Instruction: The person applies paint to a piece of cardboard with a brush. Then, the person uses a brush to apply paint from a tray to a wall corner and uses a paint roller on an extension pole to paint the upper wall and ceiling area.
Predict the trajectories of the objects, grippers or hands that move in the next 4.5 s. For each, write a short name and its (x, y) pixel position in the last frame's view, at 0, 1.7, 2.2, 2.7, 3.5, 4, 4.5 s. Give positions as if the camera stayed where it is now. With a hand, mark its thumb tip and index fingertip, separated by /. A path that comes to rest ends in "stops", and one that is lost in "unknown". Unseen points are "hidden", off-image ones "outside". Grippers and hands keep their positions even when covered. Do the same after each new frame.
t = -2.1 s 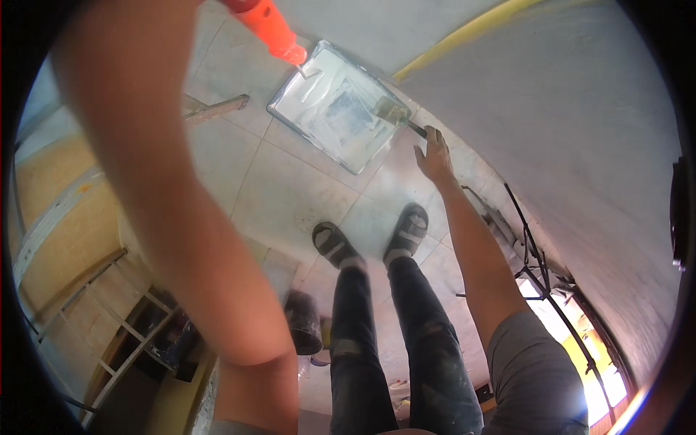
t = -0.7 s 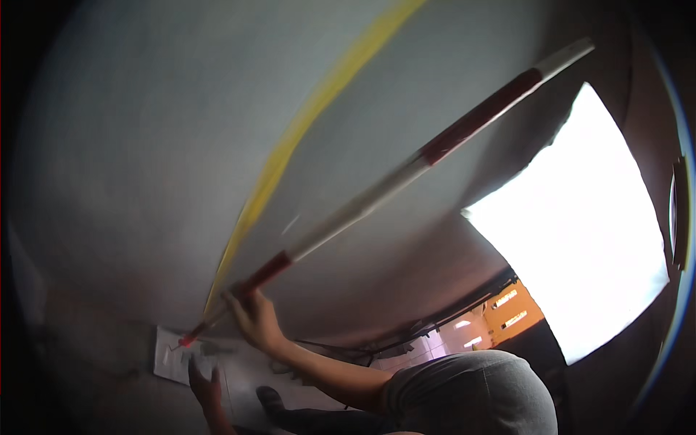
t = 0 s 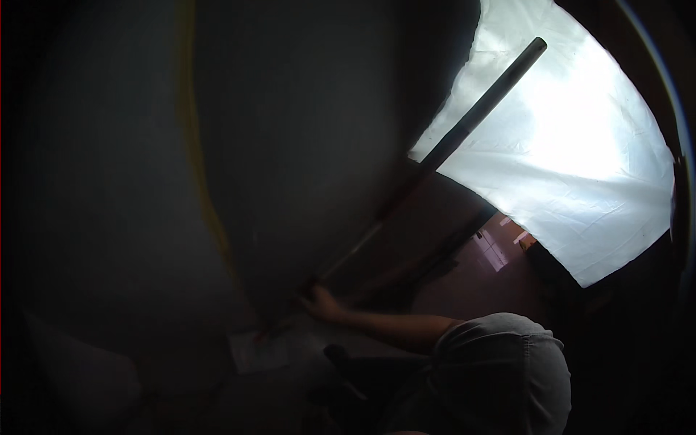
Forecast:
paint roller on red and white extension pole: (310, 288) (241, 293) (209, 289) (205, 277) (203, 282) (210, 280) (213, 269)
left hand: (285, 383)/(273, 379) (337, 428)/(331, 432) outside (344, 429)/(342, 434) outside outside outside
right hand: (292, 296)/(293, 291) (228, 306)/(233, 307) (185, 299)/(211, 303) (180, 274)/(213, 283) (187, 276)/(188, 259) (193, 259)/(197, 240) (199, 238)/(212, 215)

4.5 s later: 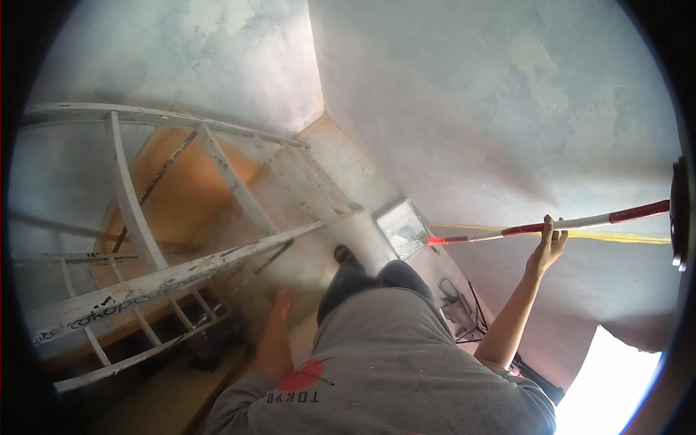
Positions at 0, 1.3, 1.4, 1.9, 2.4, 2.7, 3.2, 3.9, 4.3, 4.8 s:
paint roller on red and white extension pole: (526, 228) hidden hidden hidden hidden hidden hidden (517, 214) (513, 232) (516, 237)
paint-stained aluminium stepladder: (152, 256) (152, 256) (152, 256) (152, 256) (125, 233) (123, 234) (117, 264) (104, 245) (102, 255) (106, 269)
left hand: (290, 290)/(291, 296) (175, 259)/(185, 254) (175, 262)/(185, 257) (194, 296)/(203, 287) (205, 306)/(213, 297) (207, 303)/(215, 296) (168, 333)/(169, 339) (95, 355)/(92, 361) (95, 371)/(96, 379) (86, 297)/(92, 253)

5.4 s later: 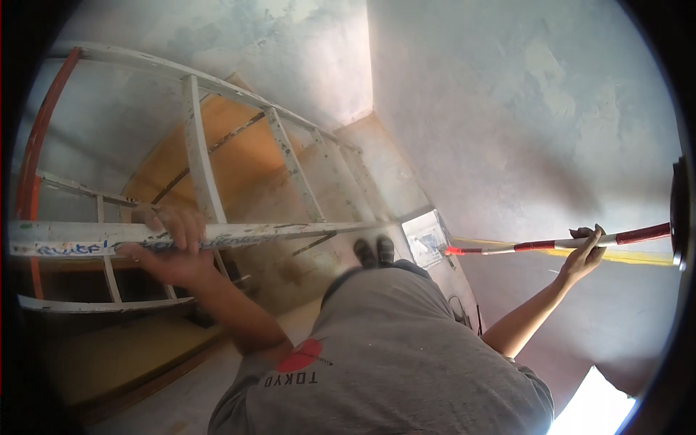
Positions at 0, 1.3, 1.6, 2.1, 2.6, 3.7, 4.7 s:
paint-stained aluminium stepladder: (169, 207) (188, 236) (182, 242) (178, 251) (183, 248) (183, 248) (165, 245)
left hand: (118, 256)/(156, 225) (97, 311)/(106, 323) (94, 330)/(102, 340) (90, 358)/(92, 367) (52, 340)/(47, 255) (69, 324)/(98, 278) (85, 266)/(94, 276)

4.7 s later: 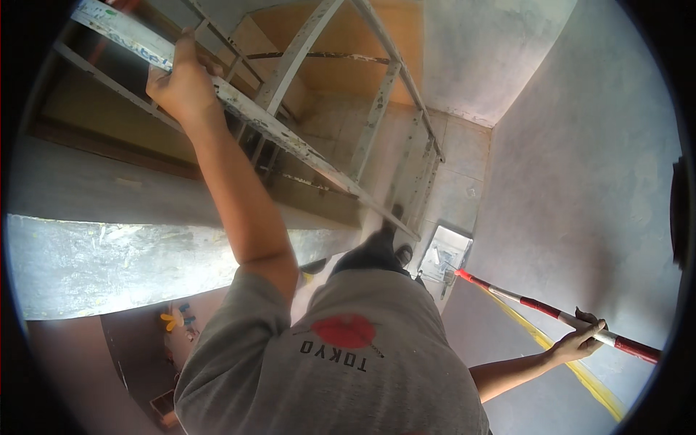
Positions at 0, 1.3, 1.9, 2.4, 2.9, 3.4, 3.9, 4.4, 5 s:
paint roller on red and white extension pole: (539, 307) (546, 303) (507, 338) (490, 349) (478, 363) (478, 373) (453, 389) (448, 394) (414, 388)
paint-stained aluminium stepladder: (245, 92) (285, 117) (287, 115) (296, 114) (308, 121) stops
left hand: (192, 31)/(191, 43) (184, 31)/(182, 40) (183, 28)/(185, 30) (196, 20)/(195, 28) unknown
right hand: (604, 323)/(596, 318) (607, 323)/(589, 327) (536, 375)/(524, 384) (504, 394)/(495, 401) (481, 411)/(476, 416) (477, 415)/(469, 420) outside outside (402, 432)/(390, 433)

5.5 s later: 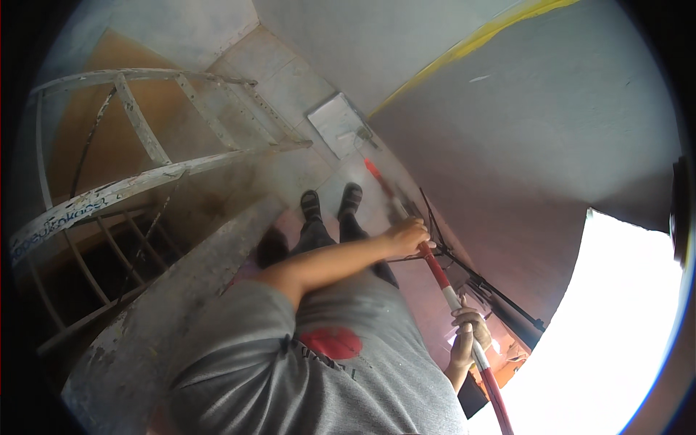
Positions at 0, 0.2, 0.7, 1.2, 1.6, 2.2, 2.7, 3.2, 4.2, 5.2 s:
paint roller on red and white extension pole: (433, 263) (422, 247) (426, 258) (418, 250) (432, 271) (420, 268) (381, 228) (356, 146) outside hidden
left hand: (432, 247)/(417, 244) (425, 231)/(410, 229) (424, 242)/(412, 239) (419, 236)/(407, 234) (427, 252)/(415, 249) (418, 243)/(403, 240) (376, 206)/(359, 196) (350, 138)/(324, 111) outside unknown
right hand: (467, 324)/(457, 331) (451, 305)/(443, 314) (460, 312)/(449, 322) (449, 300)/(440, 310) (473, 333)/(461, 340) (467, 356)/(449, 350) (444, 337)/(423, 328) (430, 260)/(416, 248) (343, 110)/(357, 91) unknown

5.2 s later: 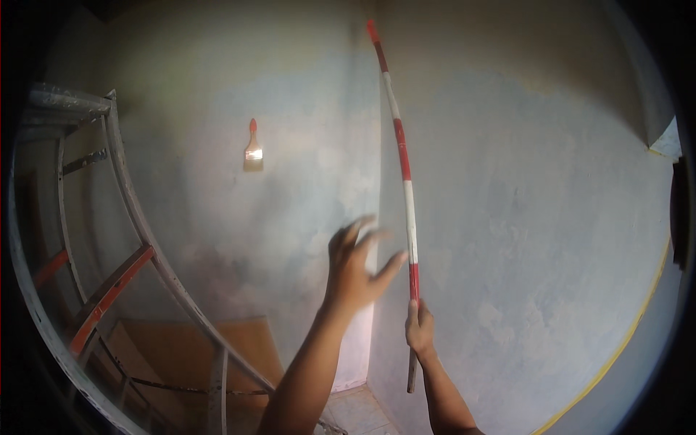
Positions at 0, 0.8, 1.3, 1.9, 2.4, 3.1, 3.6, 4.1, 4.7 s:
paint roller on red and white extension pole: (402, 150) (409, 121) (407, 111) (422, 95) (420, 110) (412, 135) (411, 146) (411, 160) (403, 131)
left hand: (398, 255)/(387, 236) outside/(378, 430) outside outside/(340, 434) outside outside outside outside outside
right hand: (413, 301)/(409, 311) (428, 251)/(427, 271) (429, 241)/(429, 264) (448, 221)/(449, 246) (445, 244)/(444, 269) (430, 268)/(429, 287) (429, 277)/(428, 293) (424, 286)/(423, 301) (418, 263)/(417, 282)

